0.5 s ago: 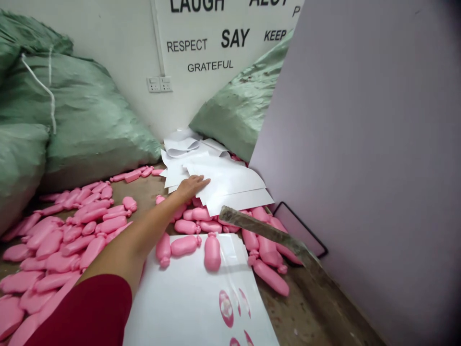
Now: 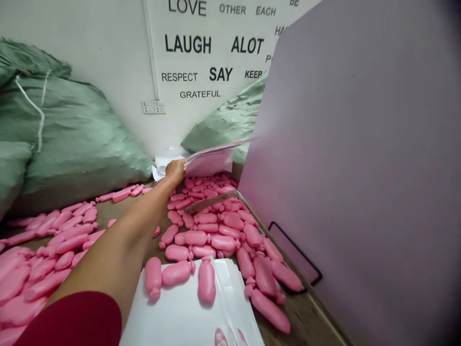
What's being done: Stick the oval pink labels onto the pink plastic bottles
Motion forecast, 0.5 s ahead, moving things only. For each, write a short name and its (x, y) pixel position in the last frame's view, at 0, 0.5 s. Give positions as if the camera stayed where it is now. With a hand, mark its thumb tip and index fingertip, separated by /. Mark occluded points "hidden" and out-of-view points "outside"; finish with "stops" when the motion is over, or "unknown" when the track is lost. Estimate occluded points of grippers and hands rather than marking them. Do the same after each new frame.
bundle of white backing sheets: (212, 157) (198, 155)
left hand: (191, 169)/(187, 164) (181, 168)/(176, 165)

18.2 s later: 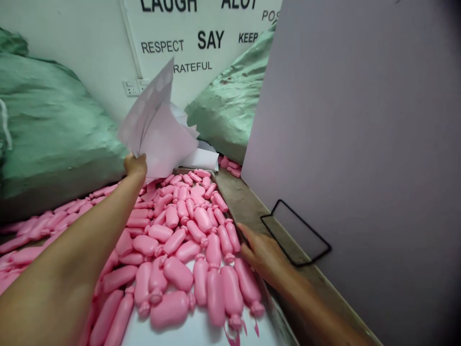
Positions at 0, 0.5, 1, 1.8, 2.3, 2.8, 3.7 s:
L-shaped metal bar: (232, 217) (213, 227) (180, 221) (183, 213) (205, 217) (226, 220) (140, 247)
bundle of white backing sheets: hidden (182, 130) (206, 147) (185, 138) (180, 129) (179, 130) (212, 176)
pile of pink plastic bottles: (184, 240) (172, 245) (147, 255) (144, 258) (144, 265) (144, 265) (112, 272)
right hand: (246, 243)/(236, 226) (225, 248)/(214, 232) (191, 254)/(182, 238) (203, 237)/(189, 223) unknown

